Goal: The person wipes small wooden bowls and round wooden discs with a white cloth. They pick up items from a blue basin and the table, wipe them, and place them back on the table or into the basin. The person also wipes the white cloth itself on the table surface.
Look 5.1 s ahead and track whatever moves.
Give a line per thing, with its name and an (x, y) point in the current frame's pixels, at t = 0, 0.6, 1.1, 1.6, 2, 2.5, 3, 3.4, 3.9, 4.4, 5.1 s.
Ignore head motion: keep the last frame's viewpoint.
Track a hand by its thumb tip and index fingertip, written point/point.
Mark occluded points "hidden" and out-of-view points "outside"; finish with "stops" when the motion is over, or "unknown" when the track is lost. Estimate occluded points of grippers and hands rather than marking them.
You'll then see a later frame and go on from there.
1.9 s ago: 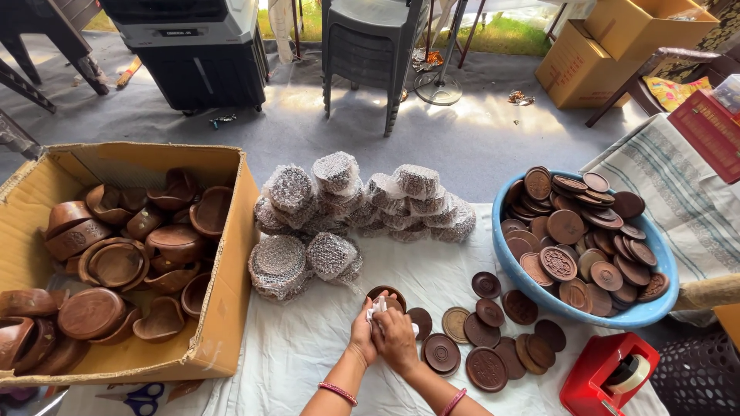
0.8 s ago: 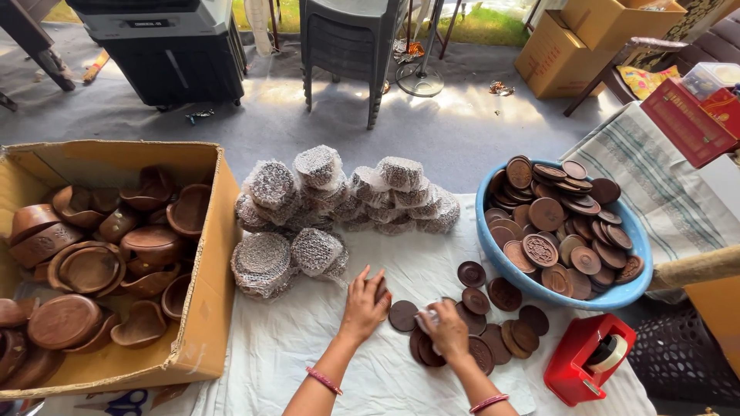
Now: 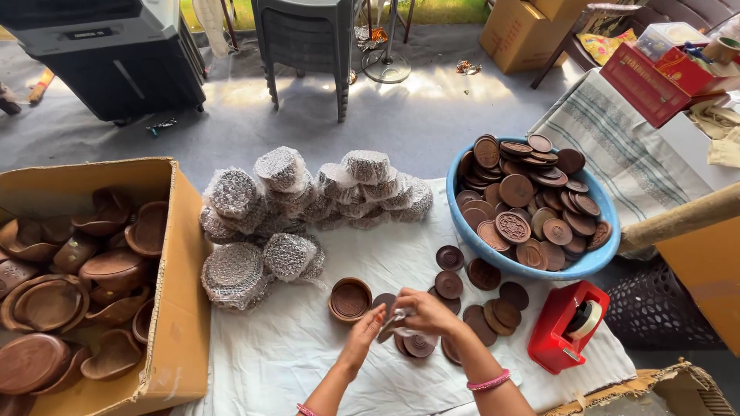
white wiping cloth: (401, 313) (379, 316) (400, 303) (421, 306) (360, 320) (367, 324) (370, 328) (355, 321) (350, 323) (350, 322) (379, 301)
small notched wooden bowl: (349, 299) (349, 299) (365, 275) (385, 265) stops
light tan wooden disc: (391, 325) (366, 328) (369, 332) (350, 316) stops
left hand: (383, 320)/(384, 306) (349, 318)/(372, 317) (354, 322)/(372, 322) (331, 310)/(348, 305) (335, 309)/(356, 307) stops
right hand: (402, 317)/(397, 308) (379, 332)/(375, 319) (356, 297)/(365, 294) (382, 301)/(384, 294) (358, 342)/(348, 329) (374, 339)/(360, 327) (372, 345)/(358, 333) (358, 340)/(345, 325) (357, 342)/(344, 327) (353, 343)/(342, 327) (369, 321)/(359, 308)

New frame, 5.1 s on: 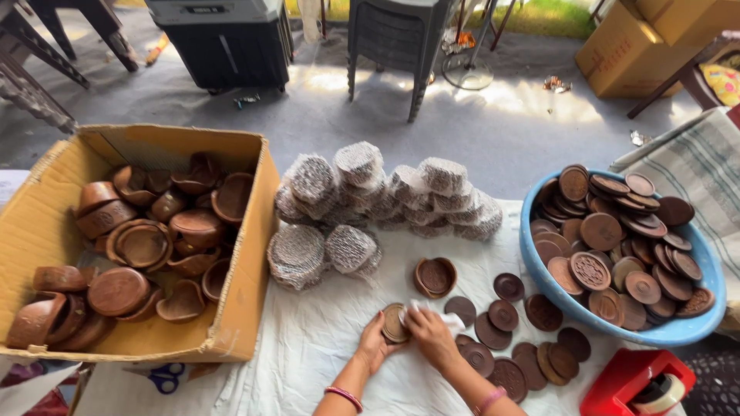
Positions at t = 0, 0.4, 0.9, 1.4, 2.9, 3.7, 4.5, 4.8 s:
white wiping cloth: (425, 314) (427, 320) (417, 331) (414, 343) (409, 338) (418, 325) (411, 330) (418, 324)
right hand: (411, 332)/(403, 316) (415, 335)/(404, 322) (407, 344)/(397, 330) (403, 352)/(395, 336) (393, 351)/(387, 335) (406, 335)/(400, 324) (394, 347)/(385, 331) (410, 338)/(401, 326)

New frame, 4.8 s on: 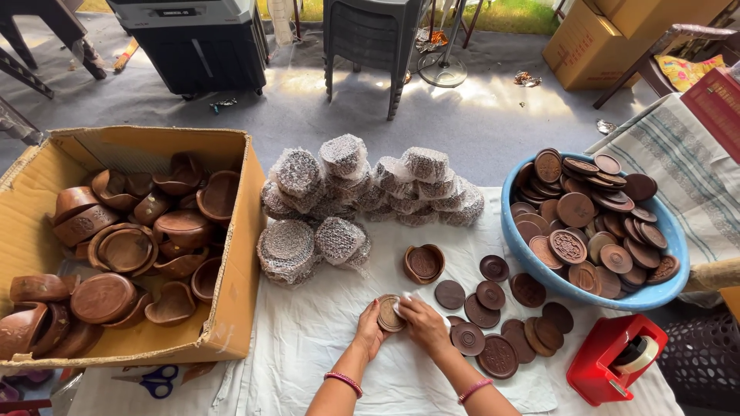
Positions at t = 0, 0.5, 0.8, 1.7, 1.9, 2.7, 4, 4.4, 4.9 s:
white wiping cloth: (412, 304) (411, 311) (416, 313) (417, 310) (418, 308) (414, 326) (411, 309) (416, 327) (414, 323)
right hand: (405, 318)/(396, 307) (409, 326)/(400, 315) (392, 325)/(382, 311) (413, 325)/(400, 313) (397, 317)/(387, 301) (398, 338)/(388, 326) (407, 326)/(395, 314) (402, 340)/(392, 329) (394, 335)/(384, 324)

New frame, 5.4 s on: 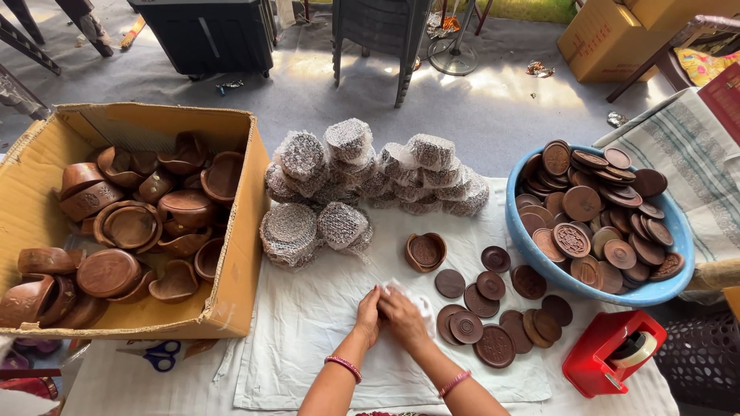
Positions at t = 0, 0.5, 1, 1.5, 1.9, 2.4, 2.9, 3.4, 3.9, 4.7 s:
white wiping cloth: (412, 300) (409, 321) (399, 311) (412, 290) (395, 330) (399, 320) (485, 312) (520, 313) (398, 291) (395, 290)
light tan wooden disc: (390, 298) (389, 298) (378, 304) (403, 307) (408, 291) (414, 271) (420, 251) stops
dark brown wooden disc: (453, 324) (453, 324) (453, 324) (453, 324) (453, 324) (453, 324) (453, 324) (420, 310) (386, 296) (379, 301)
dark wooden disc with centre ring: (466, 327) (466, 327) (466, 327) (466, 327) (466, 327) (466, 327) (466, 327) (493, 279) (476, 307) (476, 307)
left hand: (377, 287)/(388, 286) (375, 285)/(384, 282) (352, 278)/(389, 273) (405, 286)/(412, 277) (450, 265)/(445, 222) (446, 267)/(437, 228) (408, 297)/(407, 279) (393, 320)/(393, 306) (373, 291)/(392, 290) (364, 282)/(390, 288)
right hand: (389, 310)/(380, 297) (400, 296)/(399, 286) (372, 320)/(377, 286) (410, 299)/(410, 282) (400, 327)/(405, 312) (405, 322)/(407, 306) (494, 308)/(490, 289) (472, 295)/(476, 288) (401, 315)/(398, 305) (387, 316)/(380, 298)

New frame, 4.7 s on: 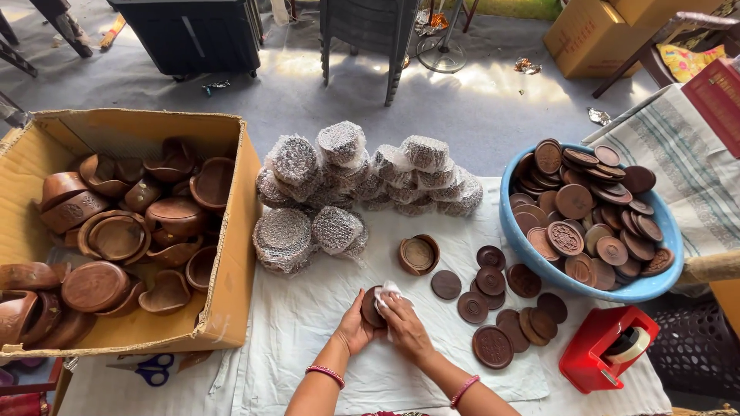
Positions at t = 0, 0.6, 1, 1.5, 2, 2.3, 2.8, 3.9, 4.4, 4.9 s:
white wiping cloth: (392, 296) (394, 290) (393, 296) (399, 289) (397, 281) (404, 296) (401, 300) (387, 293) (395, 291) (391, 316)
right hand: (385, 322)/(378, 305) (386, 322)/(378, 298) (397, 311)/(391, 294) (395, 310)/(385, 295) (382, 314)/(384, 288) (388, 319)/(392, 295) (397, 326)/(390, 314) (379, 320)/(372, 291) (395, 304)/(382, 286) (393, 330)/(385, 323)

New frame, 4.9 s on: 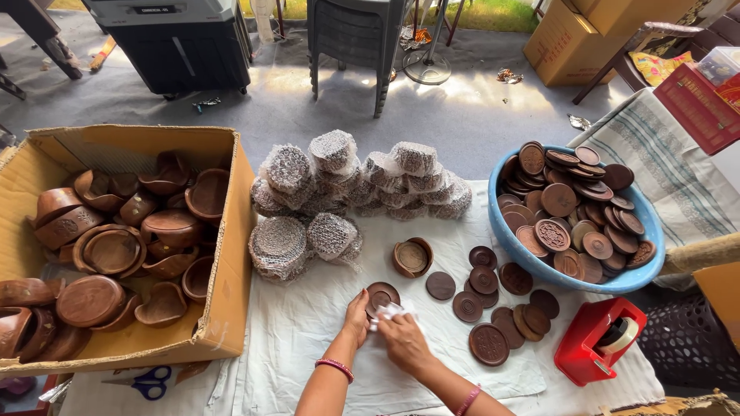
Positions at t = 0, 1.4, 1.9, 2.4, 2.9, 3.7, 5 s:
white wiping cloth: (388, 313) (390, 299) (381, 303) (390, 293) (396, 293) (383, 298) (402, 326)
right hand: (392, 327)/(383, 321) (387, 309)/(381, 300) (381, 323)/(379, 318) (381, 305)/(377, 299) (390, 306)/(384, 299) (378, 317)/(376, 313) (403, 311)/(399, 304)

